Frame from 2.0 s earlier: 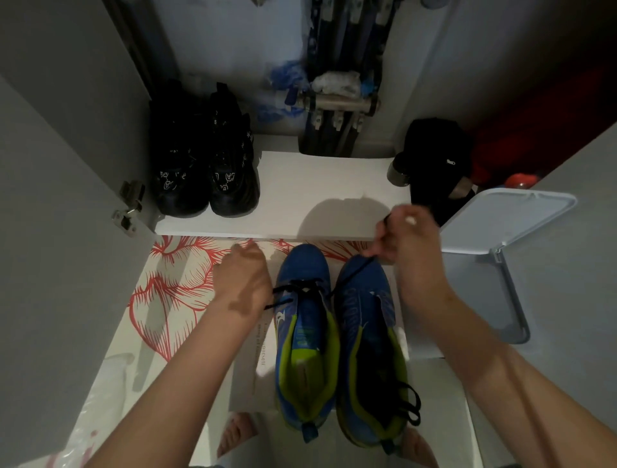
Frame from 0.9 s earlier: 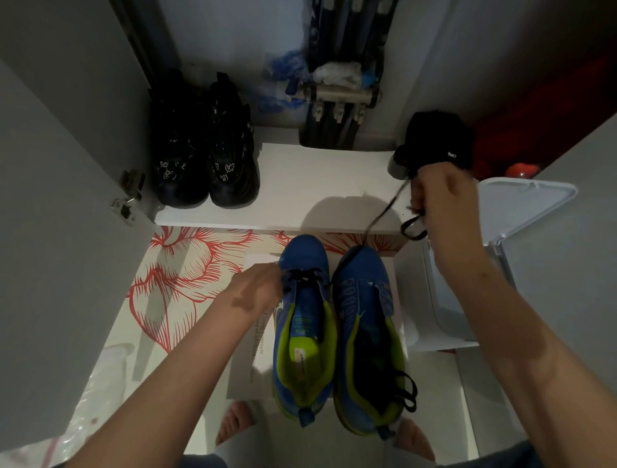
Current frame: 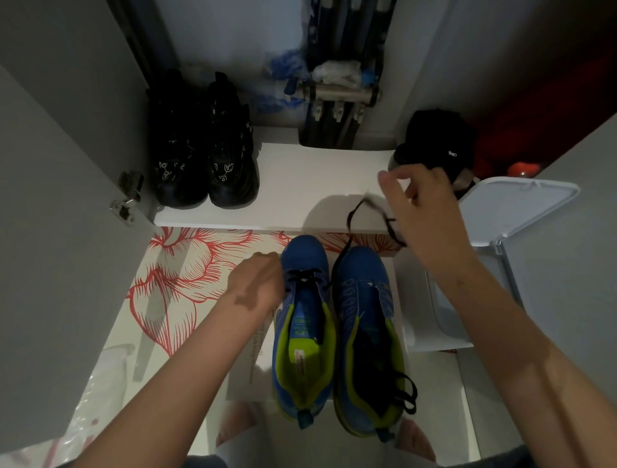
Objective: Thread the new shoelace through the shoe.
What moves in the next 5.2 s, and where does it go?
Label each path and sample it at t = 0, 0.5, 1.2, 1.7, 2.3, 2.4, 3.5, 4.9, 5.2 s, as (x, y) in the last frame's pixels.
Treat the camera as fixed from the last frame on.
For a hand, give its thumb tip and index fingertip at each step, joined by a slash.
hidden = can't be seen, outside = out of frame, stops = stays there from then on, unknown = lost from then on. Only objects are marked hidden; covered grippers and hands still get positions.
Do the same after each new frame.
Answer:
black shoelace: (308, 276) (299, 280) (295, 282) (294, 279) (294, 279) (293, 278) (291, 230) (259, 306) (259, 300)
left hand: (274, 272)/(270, 268) (330, 270)/(333, 272) (298, 313)/(285, 312) (278, 310)/(280, 305) (281, 296)/(283, 306) (270, 288)/(274, 295) (273, 238)/(279, 250) (240, 288)/(242, 285) (251, 284)/(249, 289)
right hand: (387, 169)/(385, 178) (323, 246)/(313, 257) (301, 290)/(298, 292) (298, 290)/(295, 288) (294, 292)/(289, 292) (297, 284)/(290, 283) (314, 213)/(310, 217) (259, 288)/(263, 282) (259, 269)/(265, 292)

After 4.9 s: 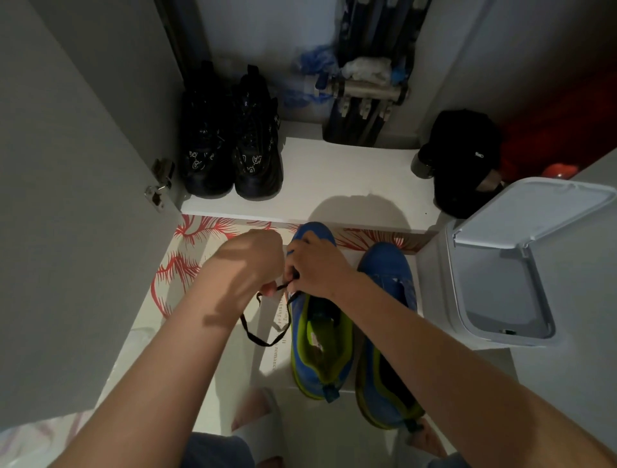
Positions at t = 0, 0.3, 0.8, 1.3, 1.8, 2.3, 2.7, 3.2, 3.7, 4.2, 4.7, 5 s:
black shoelace: (286, 294) (288, 288) (309, 242) (317, 265) (305, 277) (305, 263) (300, 276) (311, 273) (328, 271) stops
left hand: (271, 276)/(272, 273) (282, 272)/(278, 277) (298, 195)/(326, 203) (347, 247)/(349, 260) (323, 262)/(326, 275) (305, 257)/(302, 266) (320, 222)/(325, 229) (320, 255)/(326, 248) (325, 281)/(325, 285) (333, 280)/(333, 285) (333, 283)/(336, 286) (320, 286)/(326, 279)
right hand: (286, 277)/(289, 272) (288, 258)/(293, 281) (314, 245)/(303, 262) (360, 199)/(328, 209) (361, 214)/(329, 230) (329, 260)/(319, 257) (305, 261)/(302, 269) (329, 243)/(330, 263) (357, 298)/(364, 305) (361, 299)/(356, 296) (351, 300)/(354, 299) (351, 299)/(352, 300)

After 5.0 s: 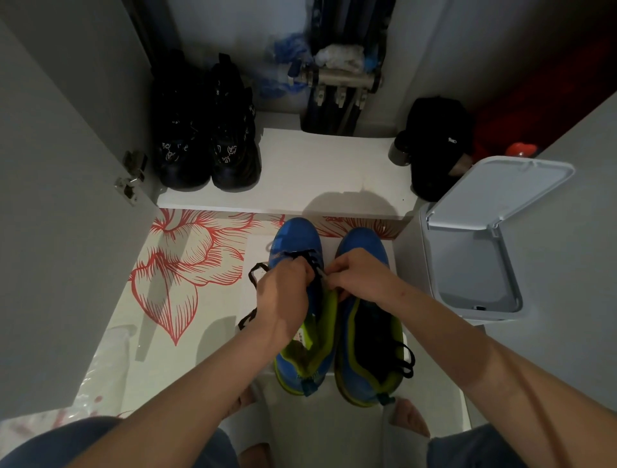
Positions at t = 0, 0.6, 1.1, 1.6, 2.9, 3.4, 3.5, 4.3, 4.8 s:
black shoelace: (305, 258) (299, 263) (298, 264) (304, 263) (289, 261) (277, 266) (280, 265) (276, 265) (262, 266)
left hand: (296, 271)/(303, 264) (255, 235)/(265, 226) (254, 266)/(253, 267) (297, 267)/(277, 270) (279, 283)/(270, 281) (263, 228)/(270, 243) (266, 233)/(264, 235) (266, 264)/(265, 267) (263, 275)/(259, 271)
right hand: (327, 283)/(329, 285) (357, 215)/(351, 220) (328, 260)/(333, 266) (373, 159)/(370, 166) (288, 276)/(289, 277) (276, 267)/(277, 263) (281, 258)/(281, 258) (307, 259)/(285, 253) (264, 276)/(268, 285)

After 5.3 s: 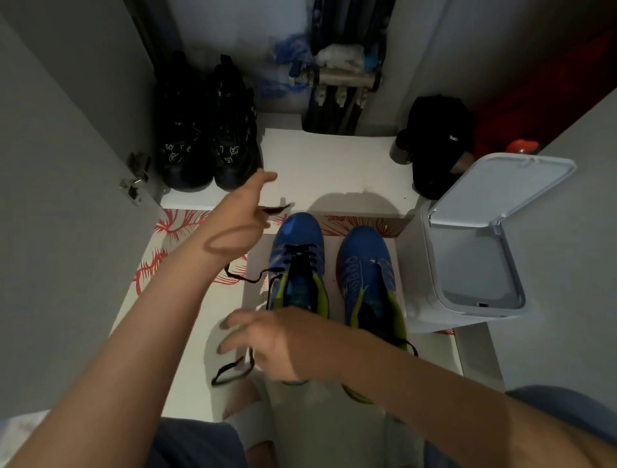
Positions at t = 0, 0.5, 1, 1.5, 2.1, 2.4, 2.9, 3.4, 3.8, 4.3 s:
black shoelace: (276, 271) (304, 262) (309, 258) (310, 258) (310, 258) (313, 258) (304, 261) (305, 260) (305, 259) (292, 260)
left hand: (257, 214)/(276, 179) (298, 255)/(309, 253) (313, 278)/(316, 272) (318, 277)/(313, 273) (314, 271)/(313, 271) (314, 266)/(314, 262) (246, 271)/(250, 264) (267, 288)/(259, 294) (284, 260)/(267, 263) (274, 287)/(276, 290)
right hand: (257, 342)/(222, 336) (325, 285)/(329, 294) (335, 285)/(330, 283) (333, 285)/(328, 283) (328, 283)/(326, 283) (321, 270)/(328, 282) (389, 164)/(381, 176) (350, 206)/(350, 221) (352, 199)/(337, 194) (296, 251)/(297, 270)

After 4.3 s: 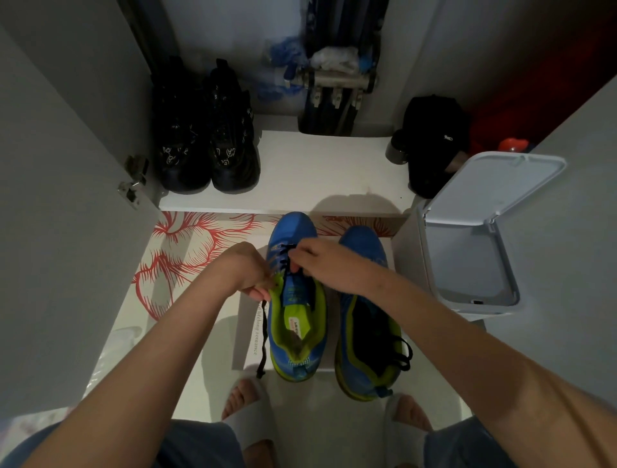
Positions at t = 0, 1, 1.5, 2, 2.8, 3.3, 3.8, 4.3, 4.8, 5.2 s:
black shoelace: (287, 260) (293, 255) (274, 268) (272, 252) (258, 285) (282, 252) (288, 239) (298, 255) (297, 269) (276, 272)
left hand: (270, 286)/(272, 290) (272, 289)/(270, 289) (245, 231)/(251, 236) (282, 280)/(274, 292) (250, 254)/(252, 273) (222, 261)/(214, 241) (277, 178)/(307, 189) (297, 202)/(309, 208) (296, 253)/(291, 257) (238, 250)/(234, 252)
right hand: (291, 251)/(292, 269) (291, 280)/(288, 282) (271, 277)/(272, 269) (270, 204)/(264, 200) (263, 274)/(277, 273) (264, 208)/(277, 229) (284, 241)/(279, 256) (319, 241)/(325, 253) (331, 285)/(342, 293) (328, 287)/(329, 289)

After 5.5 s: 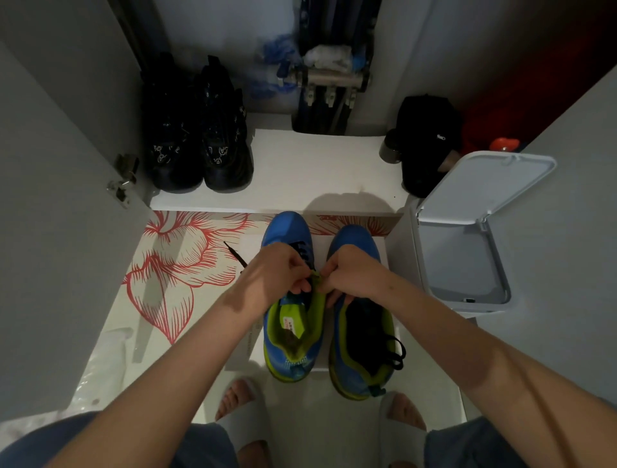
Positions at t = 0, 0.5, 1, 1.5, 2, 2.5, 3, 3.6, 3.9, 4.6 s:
blue sneaker with green lining: (292, 296) (291, 296) (290, 297) (290, 299) (291, 302) (291, 302) (291, 302) (291, 302) (295, 302) (302, 328)
black shoelace: (300, 254) (295, 252) (288, 253) (286, 255) (300, 266) (289, 269) (290, 266) (289, 264) (291, 265) (300, 282)
left hand: (304, 266)/(306, 276) (306, 266)/(309, 279) (300, 272)/(307, 284) (304, 275)/(304, 278) (277, 240)/(273, 238) (263, 280)/(276, 286) (260, 268)/(262, 277) (256, 272)/(257, 279) (285, 295)/(265, 278) (281, 259)/(281, 266)
right hand: (319, 290)/(321, 291) (317, 289)/(318, 290) (317, 285)/(317, 289) (320, 279)/(323, 282) (348, 258)/(344, 263) (334, 220)/(342, 236) (329, 278)/(328, 262) (338, 264)/(332, 260) (316, 281)/(334, 283) (317, 292)/(319, 283)

